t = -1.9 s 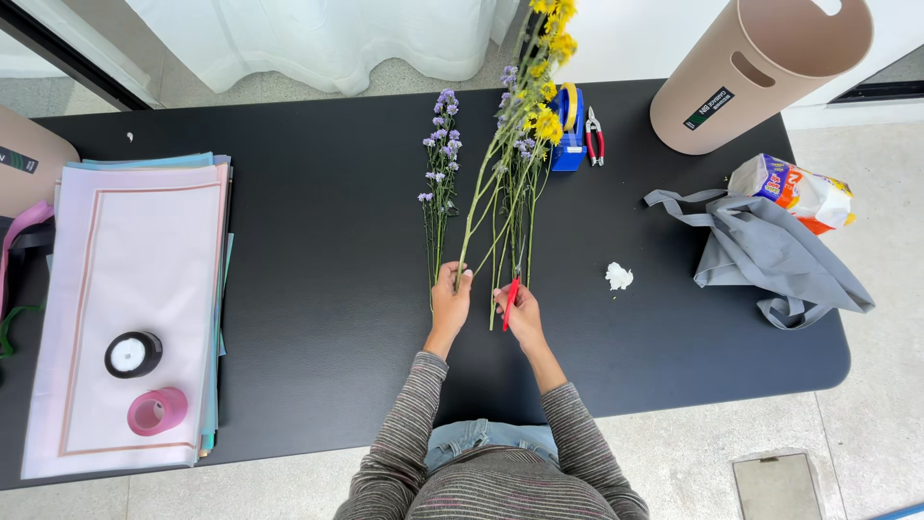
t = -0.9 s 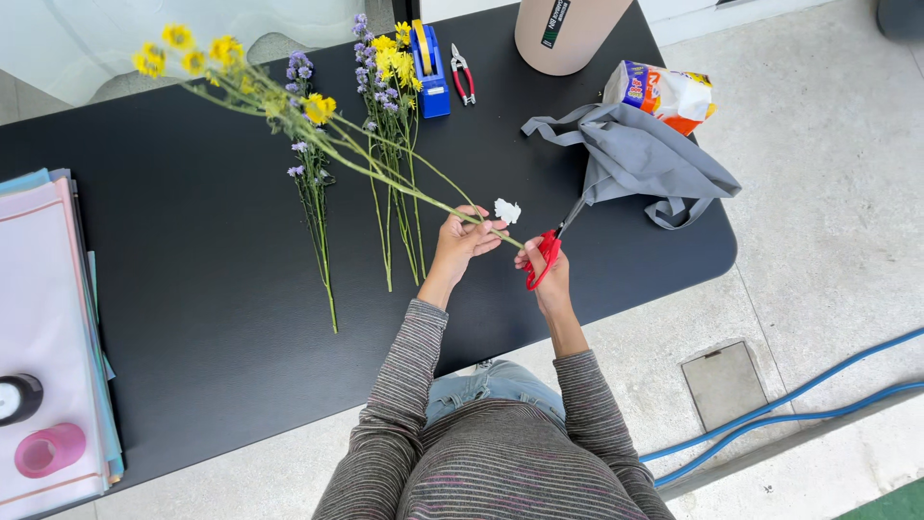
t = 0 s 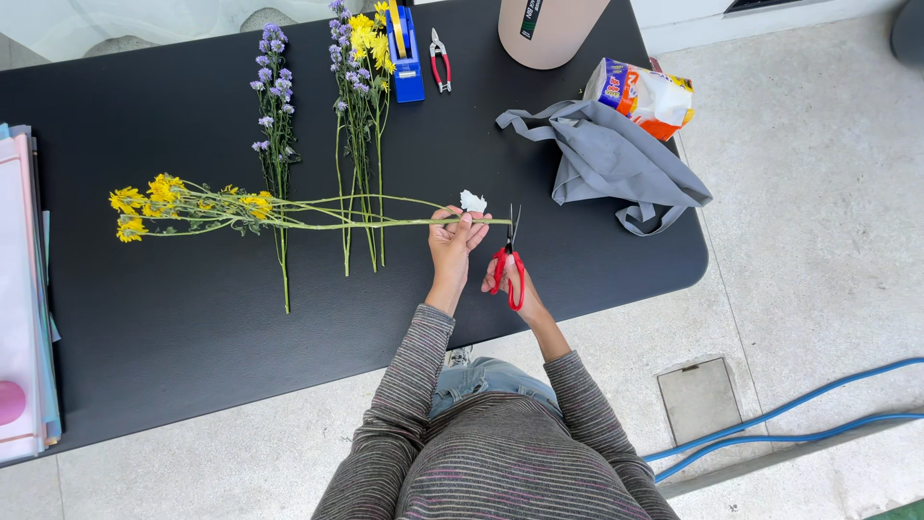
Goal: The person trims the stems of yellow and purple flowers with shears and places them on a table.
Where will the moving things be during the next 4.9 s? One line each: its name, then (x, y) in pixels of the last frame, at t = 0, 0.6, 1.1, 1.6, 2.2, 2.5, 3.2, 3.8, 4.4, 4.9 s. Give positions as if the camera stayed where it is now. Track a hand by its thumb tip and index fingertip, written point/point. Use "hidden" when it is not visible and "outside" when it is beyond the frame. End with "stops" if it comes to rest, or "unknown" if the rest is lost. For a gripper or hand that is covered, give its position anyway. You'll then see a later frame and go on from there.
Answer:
red-handled scissors: (510, 263) (510, 262) (515, 261) (520, 262) (519, 262) (517, 262) (514, 263) (506, 263) (482, 262) (354, 241)
branching yellow flower stem: (303, 220) (296, 218) (281, 195) (282, 186) (284, 192) (283, 193) (279, 201) (284, 207) (268, 162) (305, 170)
left hand: (467, 215)/(459, 209) (468, 214)/(460, 209) (470, 211)/(463, 205) (472, 212)/(466, 206) (470, 212)/(462, 206) (469, 212)/(461, 206) (467, 214)/(459, 208) (459, 217)/(450, 210) (343, 264)/(342, 252) (305, 289)/(310, 285)
right hand: (509, 252)/(486, 268) (506, 251)/(488, 273) (510, 252)/(501, 280) (509, 257)/(506, 282) (509, 257)/(504, 278) (507, 256)/(502, 280) (501, 259)/(503, 285) (495, 264)/(501, 287) (474, 272)/(492, 274) (344, 257)/(360, 249)

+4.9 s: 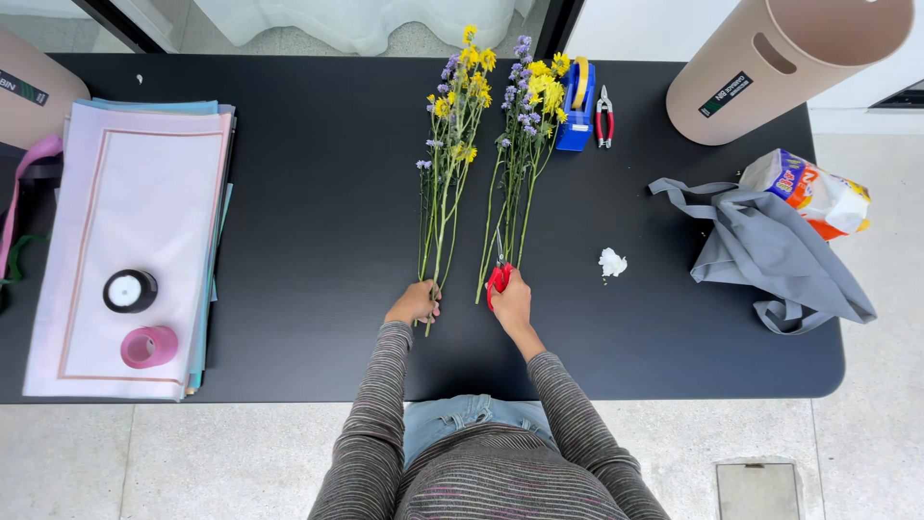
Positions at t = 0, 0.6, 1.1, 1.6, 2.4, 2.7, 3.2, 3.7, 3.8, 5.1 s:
red-handled scissors: (500, 272) (503, 253) (541, 282) (612, 292) (705, 322) (723, 316) (673, 312) (657, 310) stops
forked yellow flower stem: (500, 188) (518, 170) (511, 172) (611, 152) (613, 150) (528, 191) (520, 240) (505, 246) (507, 247) (501, 242)
left hand: (436, 303)/(440, 300) (439, 266)/(430, 253) (507, 214)/(525, 203) (591, 274)/(607, 255) (664, 292)/(670, 280) (660, 283)/(668, 275) (638, 260)/(640, 255) (630, 262)/(629, 257) stops
right hand: (488, 285)/(501, 280) (488, 264)/(500, 258) (508, 295)/(522, 284) (575, 299)/(589, 288) (661, 317)/(674, 309) (690, 303)/(698, 302) (679, 302)/(656, 303) (660, 301)/(631, 313) stops

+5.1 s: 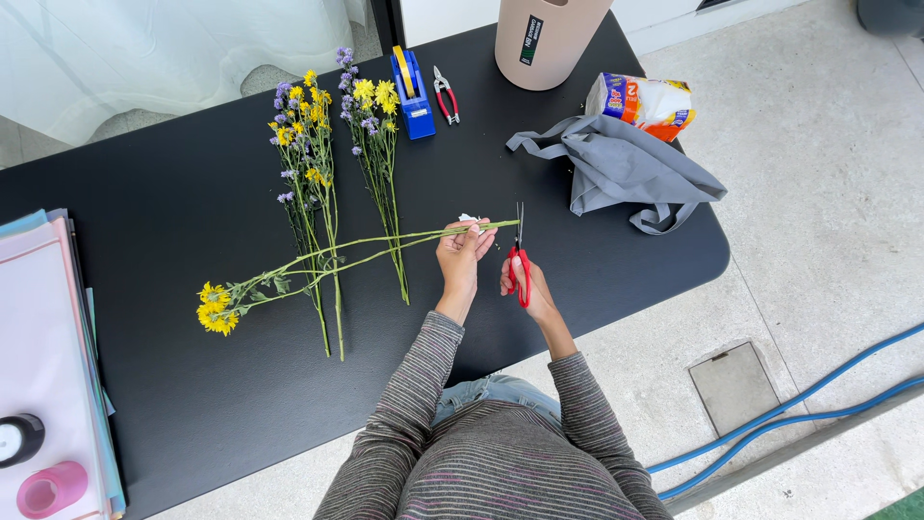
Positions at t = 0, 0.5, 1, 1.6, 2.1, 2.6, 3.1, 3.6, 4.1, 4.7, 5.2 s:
red-handled scissors: (518, 260) (520, 260) (518, 260) (520, 260) (519, 259) (505, 270) (499, 269) (501, 269) (512, 262) (486, 268) (455, 285)
forked yellow flower stem: (361, 251) (360, 252) (360, 251) (360, 249) (358, 241) (327, 124) (328, 142) (335, 153) (376, 133) (393, 131) (413, 146)
left hand: (475, 225)/(473, 221) (474, 225)/(472, 221) (474, 225)/(471, 221) (474, 224)/(473, 220) (472, 221)/(469, 215) (452, 220)/(457, 215) (451, 218)/(456, 215) (449, 217)/(452, 213) (459, 226)/(463, 220) (452, 236)/(462, 230) (422, 241)/(436, 229)
right hand: (514, 253)/(499, 271) (515, 254)/(500, 270) (515, 254)/(499, 270) (516, 251)/(500, 269) (511, 250)/(504, 274) (491, 283)/(511, 276) (495, 282)/(512, 279) (499, 280)/(517, 279) (499, 258)/(498, 263) (458, 275)/(467, 265) (427, 296)/(436, 287)

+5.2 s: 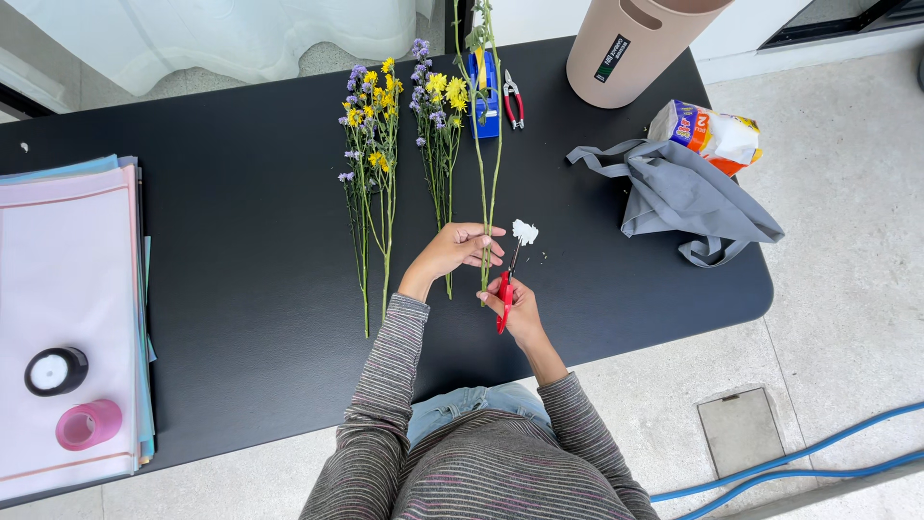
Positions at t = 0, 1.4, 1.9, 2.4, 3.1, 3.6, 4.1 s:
red-handled scissors: (508, 287) (453, 224) (447, 260) (465, 264) (555, 279) (579, 307) (595, 298)
forked yellow flower stem: (487, 144) (439, 174) (367, 210) stops
pale yellow flower stem: (450, 176) (450, 176) (450, 176) (458, 176) (466, 132) (442, 176) (444, 195)
left hand: (488, 239)/(503, 229) (400, 279)/(411, 277) (389, 285)/(391, 283) (408, 261)/(410, 255) (520, 222)/(521, 214) (532, 216)/(528, 214) (545, 220)/(539, 222)
right hand: (479, 294)/(488, 287) (423, 220)/(435, 214) (445, 270)/(456, 269) (458, 266)/(464, 268) (538, 268)/(541, 269) (579, 301)/(550, 305) (599, 288)/(564, 297)

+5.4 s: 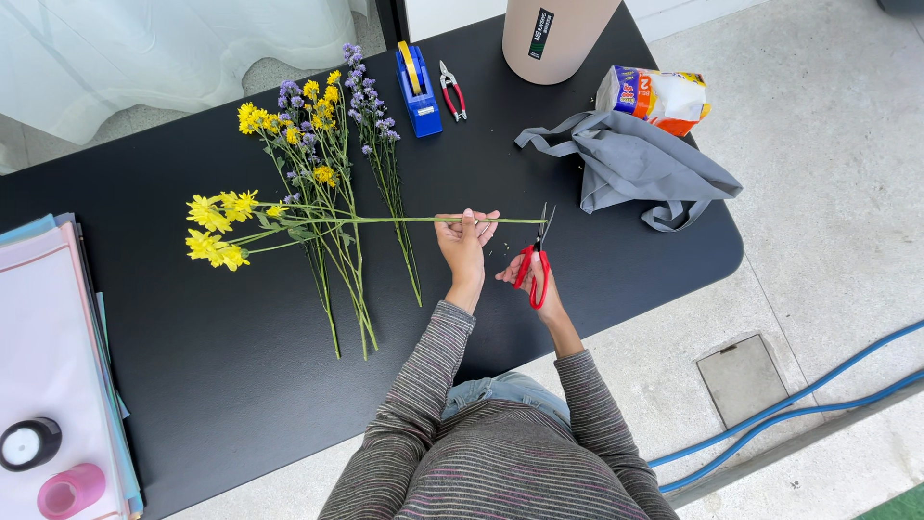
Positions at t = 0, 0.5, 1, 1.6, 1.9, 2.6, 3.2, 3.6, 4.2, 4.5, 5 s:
red-handled scissors: (536, 260) (535, 258) (536, 256) (533, 254) (535, 258) (515, 265) (519, 264) (520, 264) (525, 264) stops
pale yellow flower stem: (368, 220) (369, 226) (372, 227) (365, 234) (367, 215) (348, 145) (355, 150) (361, 149) (367, 140) (371, 140) (374, 134)
left hand: (465, 211)/(462, 214) (466, 212)/(463, 215) (468, 212)/(464, 216) (470, 216)/(464, 218) (465, 210)/(460, 212) (454, 200)/(450, 179) (452, 204)/(452, 184) (457, 204)/(456, 185) (463, 202)/(463, 184) (467, 199)/(467, 181) (472, 203)/(471, 183)
right hand: (538, 249)/(509, 262) (537, 247)/(511, 259) (537, 244)/(511, 256) (533, 243)/(510, 264) (534, 245)/(514, 259) (503, 274)/(525, 272) (519, 276)/(535, 270) (520, 279)/(538, 271) (521, 277)/(541, 273) (513, 273)/(539, 273) (524, 273)/(545, 270)

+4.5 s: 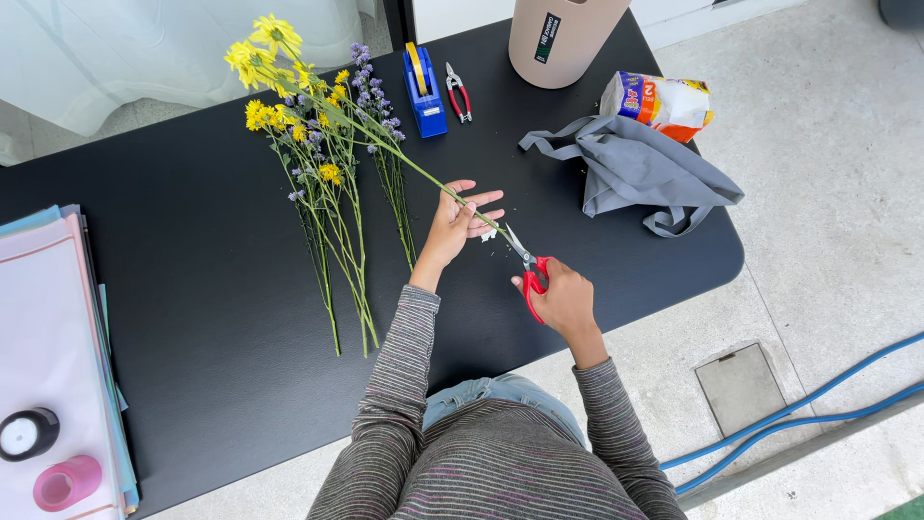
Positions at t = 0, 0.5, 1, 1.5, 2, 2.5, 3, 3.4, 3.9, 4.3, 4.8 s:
red-handled scissors: (530, 270) (531, 266) (531, 256) (526, 265) (510, 270) (480, 264) (489, 257) (494, 251) (504, 244) (509, 246) (516, 231)
pale yellow flower stem: (378, 143) (382, 137) (411, 135) (432, 138) (435, 140) (447, 143) (434, 144) (429, 147) (464, 163) (484, 168) (476, 160)
left hand: (472, 204)/(472, 186) (477, 208)/(477, 188) (484, 215)/(490, 201) (464, 217)/(484, 194) (462, 239)/(475, 221) (454, 233)/(460, 211) (460, 232)/(465, 210) (460, 229)/(463, 207) (463, 237)/(468, 217) (464, 241)/(472, 222) (458, 237)/(470, 217)
right hand: (517, 279)/(542, 279) (527, 278)/(548, 276) (510, 263)/(521, 251) (494, 281)/(495, 270) (477, 285)/(477, 274) (468, 272)/(493, 272) (487, 270)/(505, 264) (494, 263)/(512, 257) (505, 259)/(523, 244) (513, 261)/(532, 248) (506, 242)/(524, 245)

